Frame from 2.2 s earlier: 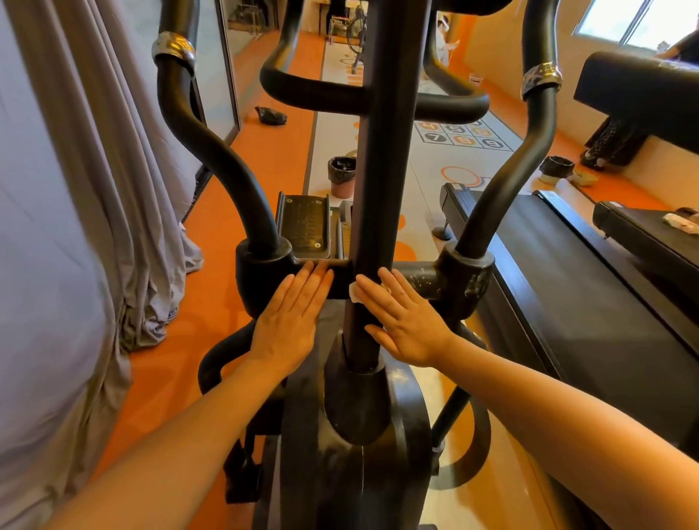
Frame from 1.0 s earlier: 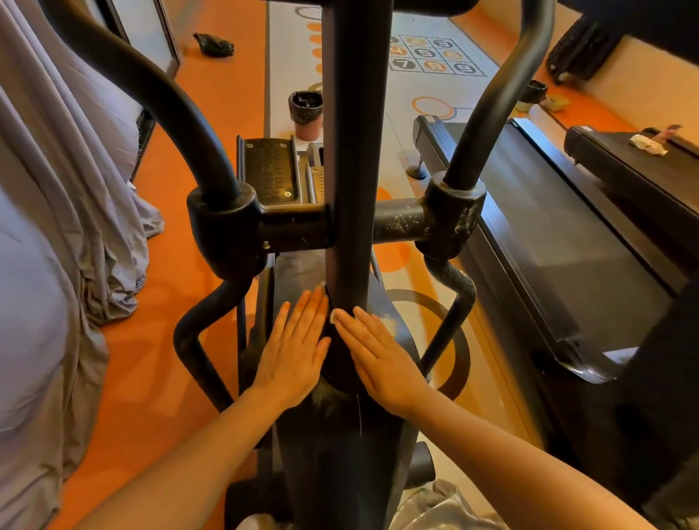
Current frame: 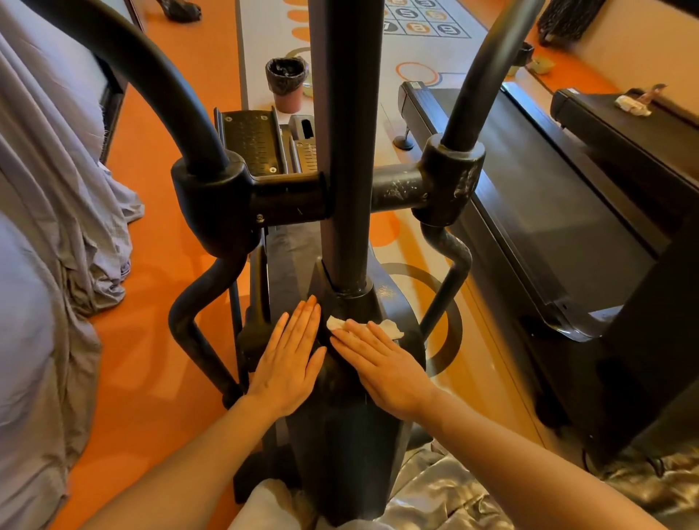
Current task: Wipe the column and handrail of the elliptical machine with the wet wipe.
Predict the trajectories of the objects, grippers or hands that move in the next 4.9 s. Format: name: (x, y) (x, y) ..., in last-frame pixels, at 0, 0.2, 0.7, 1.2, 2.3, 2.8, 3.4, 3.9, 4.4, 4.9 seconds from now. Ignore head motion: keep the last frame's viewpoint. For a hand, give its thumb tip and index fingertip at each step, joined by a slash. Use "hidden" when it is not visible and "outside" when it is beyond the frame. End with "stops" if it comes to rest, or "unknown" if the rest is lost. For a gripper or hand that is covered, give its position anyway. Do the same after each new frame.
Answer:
white wet wipe: (366, 327) (366, 322) (351, 297) (369, 277) (389, 193) hidden hidden hidden hidden hidden
left hand: (323, 343)/(315, 305) (326, 341)/(320, 299) (334, 318)/(335, 272) (340, 290)/(341, 247) (369, 213)/(370, 157) (367, 213)/(374, 157) stops
right hand: (353, 364)/(334, 334) (368, 359)/(339, 328) (371, 331)/(352, 297) (374, 295)/(373, 266) (392, 201)/(395, 183) (374, 173)/(371, 156) (384, 165)/(388, 157) (383, 165)/(382, 160) (384, 167)/(383, 153) (392, 160)/(404, 169)

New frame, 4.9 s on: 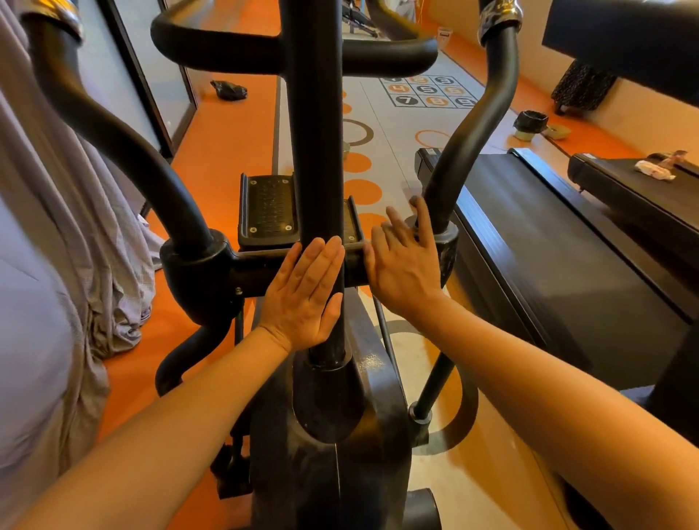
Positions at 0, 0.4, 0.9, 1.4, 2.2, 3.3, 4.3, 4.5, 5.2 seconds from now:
white wet wipe: hidden (372, 249) (373, 254) (375, 270) hidden hidden hidden (446, 254) hidden
left hand: (339, 288)/(340, 245) (339, 288)/(340, 245) (338, 289)/(342, 244) (338, 289)/(342, 246) (347, 296)/(345, 246) (378, 315)/(387, 264) (400, 268)/(389, 229) (398, 267)/(391, 225) (397, 269)/(386, 231)
right hand: (368, 239)/(385, 244) (366, 251)/(374, 221) (373, 255)/(384, 221) (374, 266)/(372, 234) (417, 311)/(396, 269) (432, 305)/(427, 257) (423, 261)/(458, 223) (438, 247)/(465, 216) (413, 266)/(415, 238)

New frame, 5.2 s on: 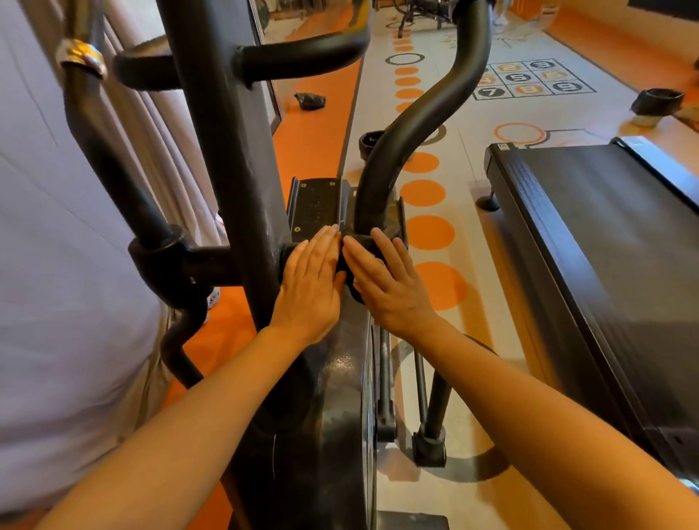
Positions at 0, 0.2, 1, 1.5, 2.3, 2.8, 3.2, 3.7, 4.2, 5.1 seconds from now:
white wet wipe: hidden hidden (375, 282) (380, 289) (370, 262) (364, 243) (359, 249) (362, 248) (380, 242) (357, 246)
right hand: (355, 269)/(349, 239) (366, 252)/(363, 217) (368, 278)/(387, 242) (370, 283)/(405, 248) (356, 236)/(357, 196) (358, 246)/(358, 212) (363, 262)/(362, 235) (370, 275)/(367, 238) (375, 258)/(384, 229) (367, 274)/(359, 232)

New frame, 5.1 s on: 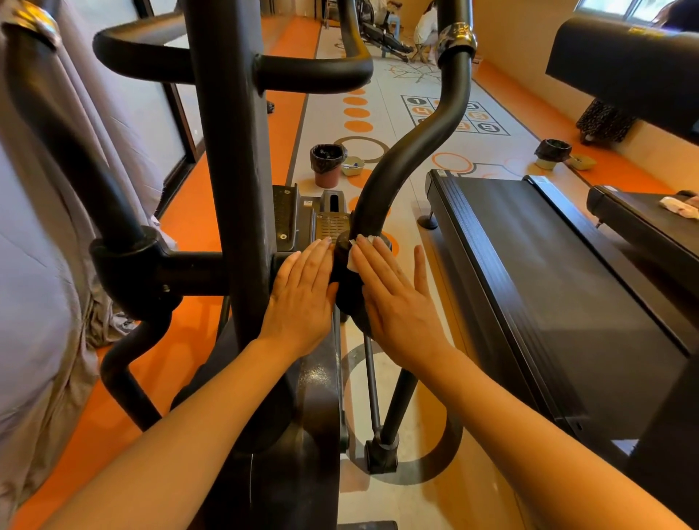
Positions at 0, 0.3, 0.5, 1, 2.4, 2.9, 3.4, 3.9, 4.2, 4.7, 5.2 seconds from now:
white wet wipe: (353, 259) (359, 237) (358, 232) hidden hidden hidden hidden hidden hidden (408, 128) hidden
left hand: (332, 279)/(326, 244) (332, 280)/(326, 243) (333, 279)/(326, 244) (331, 281)/(325, 243) (361, 249)/(341, 220) (361, 248)/(340, 217) (361, 247)/(339, 219) (361, 245)/(339, 219) (360, 245)/(338, 219) (360, 248)/(339, 217) (362, 258)/(355, 213)
right hand: (362, 285)/(356, 245) (354, 258)/(368, 212) (353, 246)/(369, 200) (369, 185)/(367, 144) (374, 186)/(361, 156) (387, 180)/(375, 144) (400, 156)/(391, 125) (427, 132)/(416, 105) (426, 133)/(414, 110) (428, 125)/(409, 116) (412, 146)/(392, 127)

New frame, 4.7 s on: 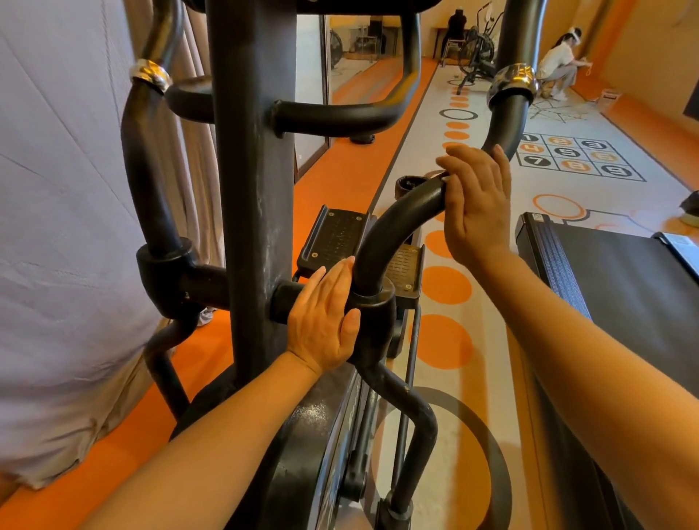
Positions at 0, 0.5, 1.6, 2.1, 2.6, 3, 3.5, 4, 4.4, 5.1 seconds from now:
white wet wipe: (434, 174) hidden hidden hidden hidden hidden hidden (298, 434) (296, 441) hidden
left hand: (356, 293)/(347, 257) (357, 305)/(354, 257) (340, 327)/(330, 278) (293, 368)/(308, 325) (261, 397)/(292, 371) (251, 423)/(278, 395) (274, 479)/(284, 433) (278, 509)/(276, 457) (269, 493)/(261, 445) (265, 489)/(262, 442)
right hand: (454, 173)/(439, 161) (428, 193)/(413, 172) (372, 257)/(361, 227) (333, 327)/(323, 293) (312, 378)/(308, 345) (323, 417)/(335, 385) (306, 442)/(306, 396) (299, 442)/(299, 408) (298, 440)/(298, 427) (291, 437)/(295, 405)

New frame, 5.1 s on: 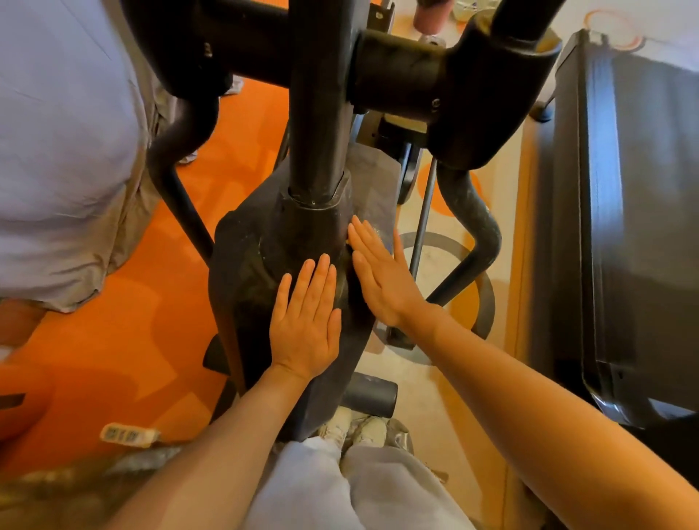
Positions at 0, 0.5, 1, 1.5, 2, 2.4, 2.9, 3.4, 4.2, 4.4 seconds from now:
right hand: (356, 255)/(351, 225) (359, 250)/(353, 220) (359, 264)/(347, 231) (353, 226)/(354, 204) (363, 225)/(363, 203) (366, 225)/(361, 204) (360, 211)/(364, 192) (360, 212)/(377, 196) (365, 237)/(369, 209) (369, 212)/(371, 196)

